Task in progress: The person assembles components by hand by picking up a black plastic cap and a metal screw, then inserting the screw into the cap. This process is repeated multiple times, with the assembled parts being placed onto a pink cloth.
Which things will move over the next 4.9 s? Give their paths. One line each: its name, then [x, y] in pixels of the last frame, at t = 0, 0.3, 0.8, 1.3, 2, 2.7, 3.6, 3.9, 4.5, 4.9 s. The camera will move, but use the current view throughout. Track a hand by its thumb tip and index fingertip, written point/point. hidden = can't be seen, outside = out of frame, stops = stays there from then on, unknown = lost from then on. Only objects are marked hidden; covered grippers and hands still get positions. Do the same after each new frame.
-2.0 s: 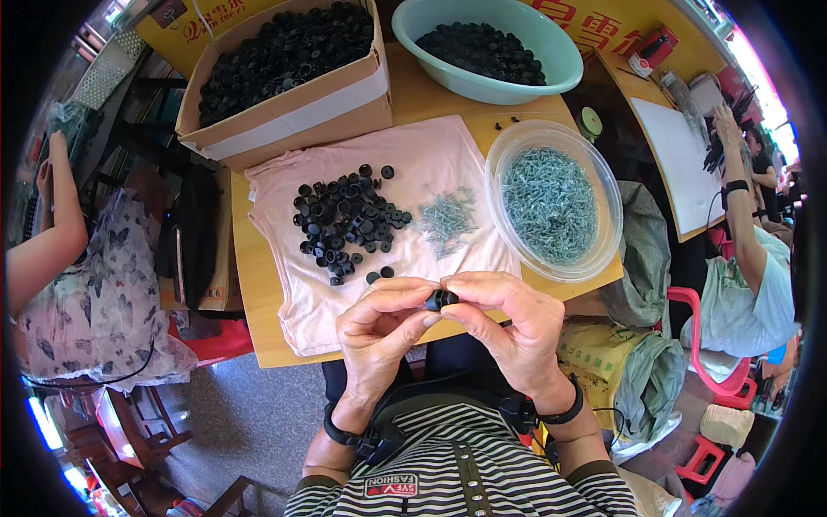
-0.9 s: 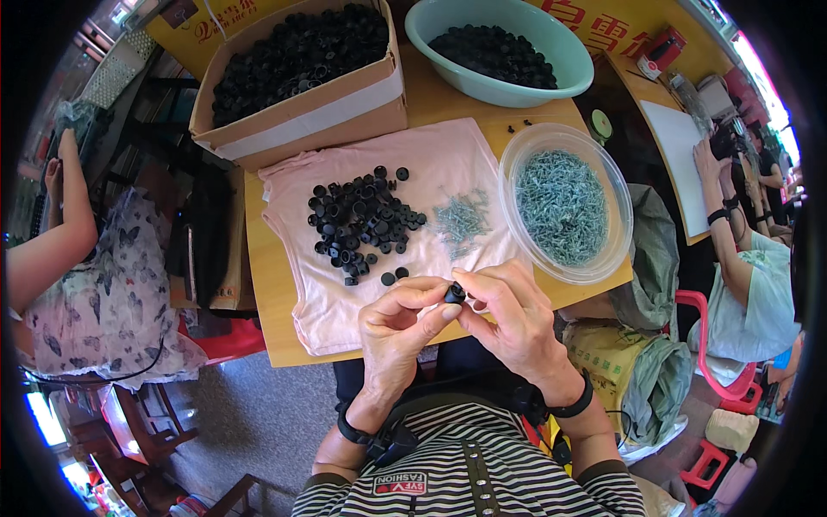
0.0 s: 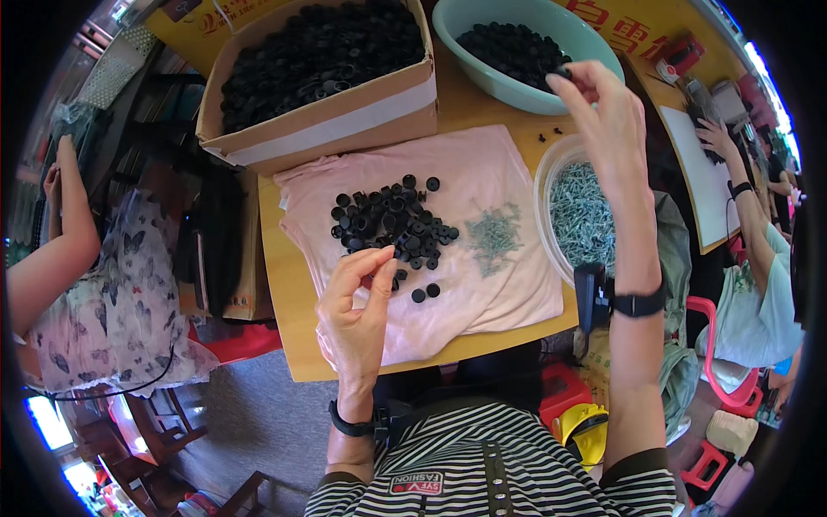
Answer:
black plastic disc: [433, 290] [433, 290] [438, 289] [465, 299] [461, 292] hidden [525, 276] [525, 280] [500, 312] [489, 314]
left hand: [394, 268]/[390, 253] [380, 279]/[377, 265] [385, 295]/[383, 282] [425, 277]/[426, 266] [450, 300]/[444, 283] [449, 253]/[453, 244] [490, 297]/[494, 274] [471, 312]/[478, 297] [474, 320]/[472, 307] [465, 327]/[464, 314]
right hand: [556, 85]/[567, 80] [512, 133]/[514, 118] [443, 298]/[443, 282] [463, 311]/[463, 296] [472, 301]/[463, 283] [487, 302]/[489, 292] [525, 279]/[528, 262] [527, 287]/[530, 269] [517, 311]/[496, 296] [506, 310]/[489, 304]

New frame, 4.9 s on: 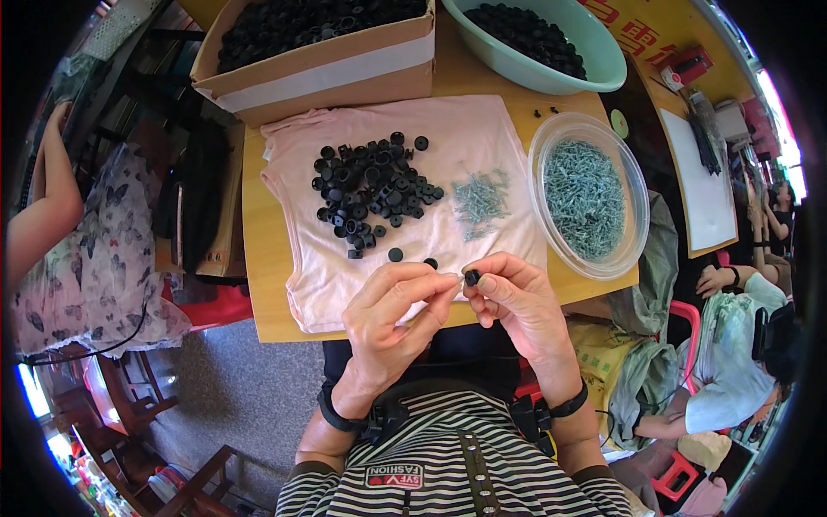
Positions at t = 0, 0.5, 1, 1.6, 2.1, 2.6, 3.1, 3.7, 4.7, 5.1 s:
black plastic disc: [472, 277] [471, 278] [468, 277] [467, 273] [504, 240] [498, 247] [473, 266] [495, 267] [511, 259] [526, 250]
black plastic cap: [397, 137] [397, 137] [397, 137] [397, 137] [400, 144] [403, 150] [448, 244] [453, 281] [467, 275] [475, 279]
small metal screw: [461, 277] [461, 278] [459, 277] [478, 259] [492, 244] [484, 252] [459, 265] [480, 271] [495, 264] [520, 257]
left hand: [444, 292]/[445, 277] [447, 290]/[445, 276] [443, 290]/[443, 277] [452, 286]/[450, 272] [415, 169]/[406, 144] [404, 156]/[398, 141] [451, 259]/[439, 208] [450, 296]/[440, 263] [456, 290]/[448, 262] [463, 296]/[454, 266]
right hand: [490, 277]/[472, 270] [489, 274]/[471, 273] [485, 270]/[473, 277] [480, 273]/[467, 265] [507, 254]/[506, 231] [498, 265]/[498, 242] [477, 280]/[481, 252] [511, 278]/[498, 254] [528, 266]/[508, 247] [547, 247]/[514, 239]

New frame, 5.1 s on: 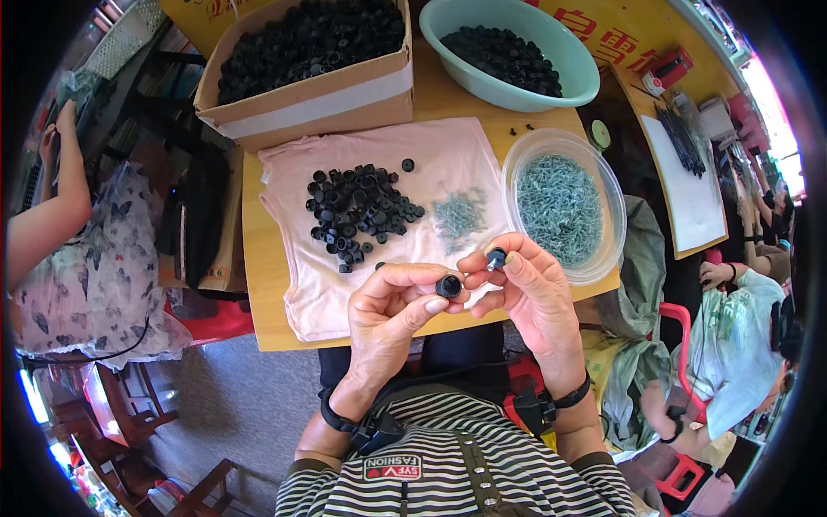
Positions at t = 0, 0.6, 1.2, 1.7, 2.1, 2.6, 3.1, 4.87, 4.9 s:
black plastic disc: [496, 258] [500, 252] [483, 276] [465, 291] [460, 289] [462, 282] hidden hidden hidden
black plastic disc: [408, 164] [408, 164] [408, 164] [408, 164] [408, 164] [408, 164] [408, 164] [408, 176] [407, 183]
small metal screw: [491, 265] [492, 254] [469, 281] hidden hidden hidden hidden hidden hidden
left hand: [440, 301]/[432, 275] [439, 299]/[432, 275] [432, 303]/[427, 275] [438, 306]/[432, 278] [442, 308]/[439, 282] [448, 306]/[443, 284] [449, 303]/[440, 288] [406, 282]/[404, 259] [405, 276]/[400, 250]
right hand: [515, 254]/[485, 249] [521, 250]/[492, 243] [490, 288]/[485, 262] [471, 303]/[473, 279] [472, 301]/[471, 279] [469, 299]/[468, 269] [459, 294]/[460, 267] [415, 184]/[413, 172] [416, 192]/[415, 180]

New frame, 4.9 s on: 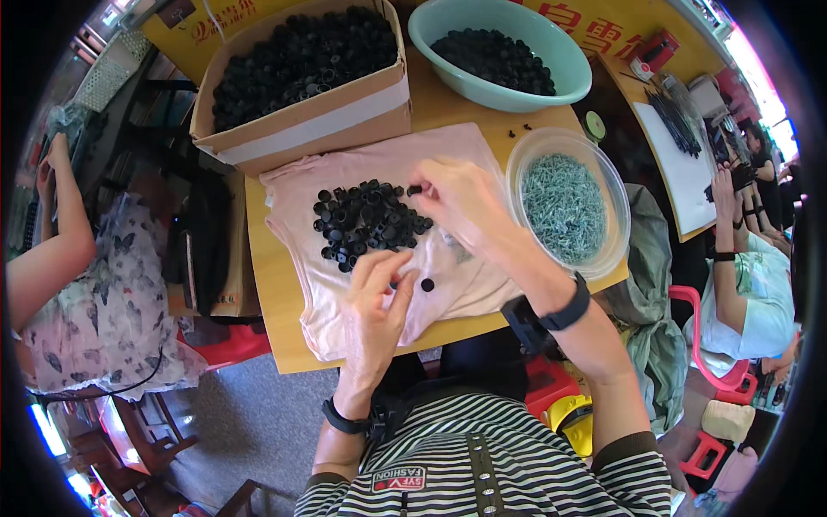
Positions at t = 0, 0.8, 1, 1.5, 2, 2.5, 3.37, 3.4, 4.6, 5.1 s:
black plastic disc: [415, 190] [470, 257] [489, 258] [491, 279] [489, 283] [500, 281] [476, 319] [476, 319] [495, 315] [497, 308]
black plastic cap: [428, 284] [428, 284] [428, 284] [428, 284] [428, 284] [428, 284] [428, 284] [428, 284] [468, 303] [471, 310]
black plastic disc: hidden [426, 259] hidden hidden hidden [410, 267] stops
small metal screw: hidden hidden hidden hidden hidden [474, 285] [468, 318] [467, 320] [481, 316] [484, 308]
left hand: [420, 283]/[414, 258] [429, 266]/[427, 248] [423, 265]/[424, 251] [458, 270]/[461, 258] [451, 265]/[456, 254] [468, 296]/[465, 282] [460, 333]/[463, 322] [460, 334]/[463, 322] [468, 320]/[463, 281] [465, 326]/[461, 296]
right hand: [424, 199]/[422, 187] [476, 267]/[466, 248] [495, 267]/[482, 248] [490, 291]/[489, 278] [488, 296]/[486, 281] [508, 283]/[491, 269] [483, 322]/[472, 307] [483, 323]/[472, 308] [504, 317]/[492, 296] [508, 309]/[496, 289]

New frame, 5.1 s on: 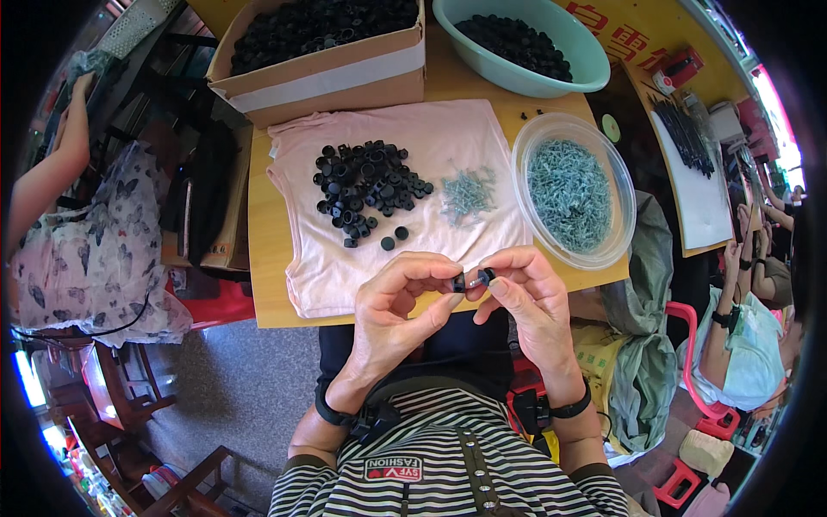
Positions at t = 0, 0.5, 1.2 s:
black plastic disc: [486, 275] [495, 257] [516, 246]
black plastic cap: [459, 282] [454, 272] [459, 262]
small metal screw: [473, 282] [490, 261] [511, 248]
left hand: [451, 300]/[451, 266] [448, 288]/[443, 257] [453, 278]/[448, 256]
right hand: [498, 285]/[487, 263] [510, 263]/[495, 247] [529, 251]/[512, 234]

